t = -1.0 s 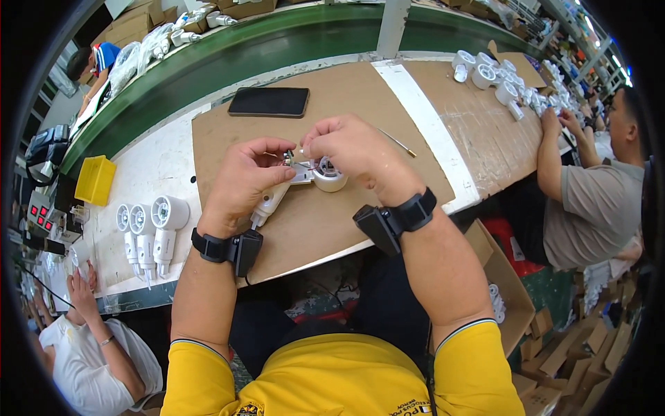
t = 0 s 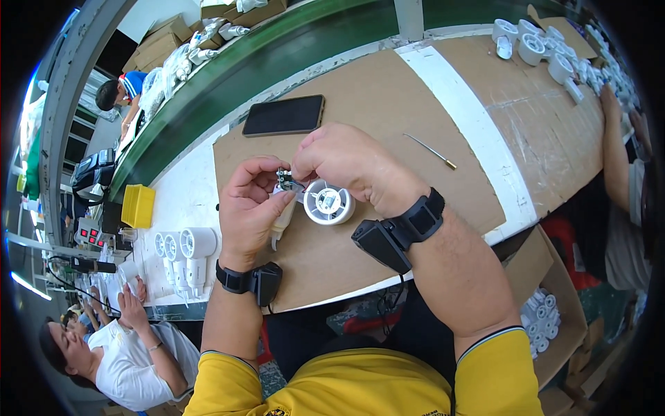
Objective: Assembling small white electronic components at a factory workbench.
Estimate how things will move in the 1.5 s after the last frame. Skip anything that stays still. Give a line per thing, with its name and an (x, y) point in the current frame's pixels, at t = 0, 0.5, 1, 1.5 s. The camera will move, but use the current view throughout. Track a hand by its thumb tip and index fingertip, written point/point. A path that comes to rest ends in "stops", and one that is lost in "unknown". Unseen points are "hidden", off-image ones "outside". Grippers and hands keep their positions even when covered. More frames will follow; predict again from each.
white handheld fan housing: (310, 202) (310, 202) (310, 202) (316, 171)
small green circuit board: (284, 179) (286, 181) (287, 177) (307, 186)
left hand: (291, 196)/(277, 163) (294, 196)/(281, 166) (295, 190)/(285, 165) (312, 201)/(304, 178)
right hand: (298, 176)/(297, 176) (296, 176)/(297, 174) (305, 179)/(311, 172) (352, 163)/(332, 130)

